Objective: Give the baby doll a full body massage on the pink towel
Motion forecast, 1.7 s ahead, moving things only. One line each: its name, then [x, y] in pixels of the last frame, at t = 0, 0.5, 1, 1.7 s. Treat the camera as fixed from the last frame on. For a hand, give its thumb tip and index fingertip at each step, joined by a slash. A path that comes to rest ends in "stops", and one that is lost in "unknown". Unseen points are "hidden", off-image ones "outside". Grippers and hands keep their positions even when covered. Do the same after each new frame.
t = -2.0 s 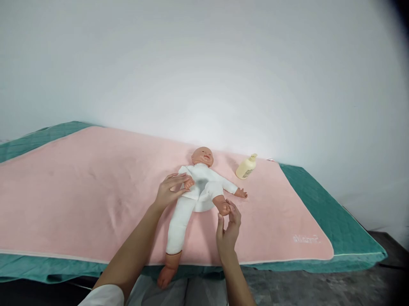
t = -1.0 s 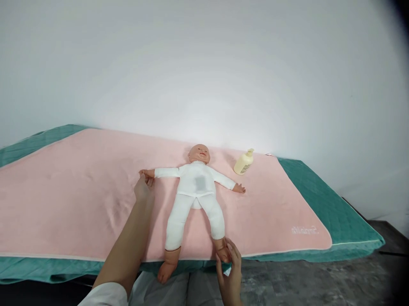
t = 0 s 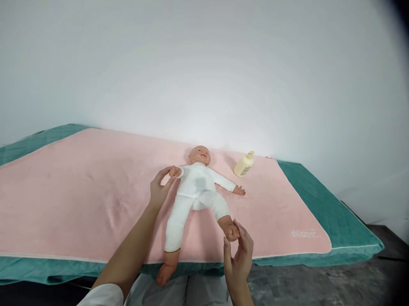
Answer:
left hand: [175, 176]/[172, 168] [190, 192]/[192, 180] [187, 188]/[190, 178] [151, 168]/[150, 163]
right hand: [227, 240]/[239, 228] [218, 212]/[227, 200] [216, 214]/[225, 204] [223, 260]/[231, 251]

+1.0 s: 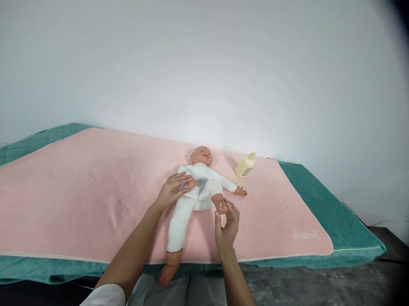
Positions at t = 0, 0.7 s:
left hand: [190, 189]/[192, 179] [154, 168]/[152, 163]
right hand: [219, 215]/[228, 205] [225, 261]/[233, 252]

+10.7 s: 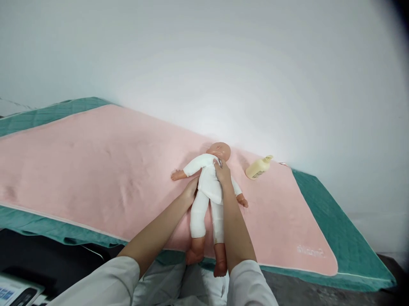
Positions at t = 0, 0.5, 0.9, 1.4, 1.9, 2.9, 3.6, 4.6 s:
right hand: [216, 160]/[216, 155] [213, 161]/[215, 156] [213, 161]/[215, 157] [223, 209]/[219, 198] [217, 209]/[216, 197] [220, 200]/[216, 193] [221, 196]/[218, 187] [223, 186]/[218, 179]

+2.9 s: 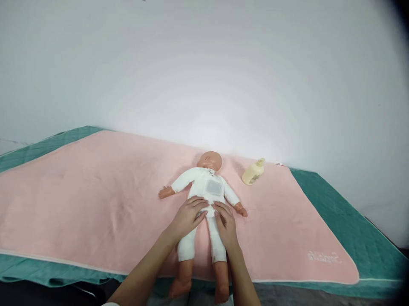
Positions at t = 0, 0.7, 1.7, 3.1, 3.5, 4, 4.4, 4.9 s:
left hand: [207, 211]/[211, 206] [207, 206]/[212, 198] [209, 190]/[215, 190] [210, 186]/[213, 186] [210, 186]/[212, 181] stops
right hand: [216, 212]/[211, 206] [217, 208]/[213, 199] [218, 197]/[212, 191] [219, 188]/[212, 183] [216, 185]/[211, 179] [215, 187]/[213, 177] stops

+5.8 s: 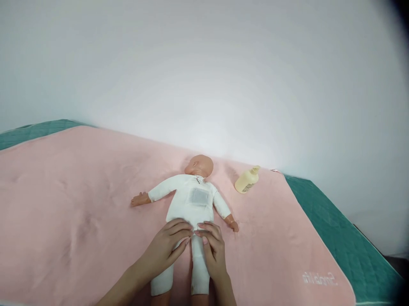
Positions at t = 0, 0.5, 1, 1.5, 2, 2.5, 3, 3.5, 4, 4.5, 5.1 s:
left hand: [187, 238]/[196, 235] [190, 235]/[199, 231] [194, 230]/[199, 226] [193, 233]/[202, 221] [195, 225]/[200, 215] [198, 214]/[204, 210] [195, 211]/[201, 210] [195, 208]/[200, 199] [197, 206]/[201, 195] [202, 197]/[200, 193] [198, 194]/[200, 189]
right hand: [205, 238]/[196, 233] [208, 232]/[200, 225] [202, 229]/[196, 223] [209, 222]/[204, 218] [206, 220]/[199, 215] [208, 210]/[201, 205] [208, 210]/[199, 206] [207, 208]/[203, 196] [208, 204]/[204, 193] [204, 195]/[196, 192] [204, 197]/[201, 187]

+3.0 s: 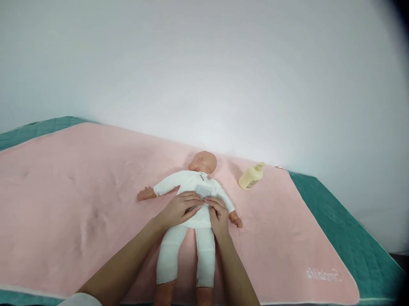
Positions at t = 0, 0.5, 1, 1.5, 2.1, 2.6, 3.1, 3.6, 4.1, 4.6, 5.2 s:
left hand: [199, 207]/[205, 206] [199, 204]/[204, 195] [202, 202]/[205, 191] [206, 193]/[204, 189] [202, 190]/[204, 185] [203, 189]/[202, 186] [196, 194]/[200, 190] [188, 228]/[197, 232] [192, 221]/[195, 229] [186, 226]/[194, 230] [192, 222]/[199, 221]
right hand: [212, 206]/[203, 202] [211, 204]/[207, 192] [212, 200]/[208, 189] [208, 191]/[200, 188] [208, 193]/[205, 183] [205, 192]/[202, 184] [212, 197]/[209, 187] [213, 234]/[203, 229] [209, 226]/[200, 226] [210, 229]/[203, 221] [209, 224]/[199, 219]

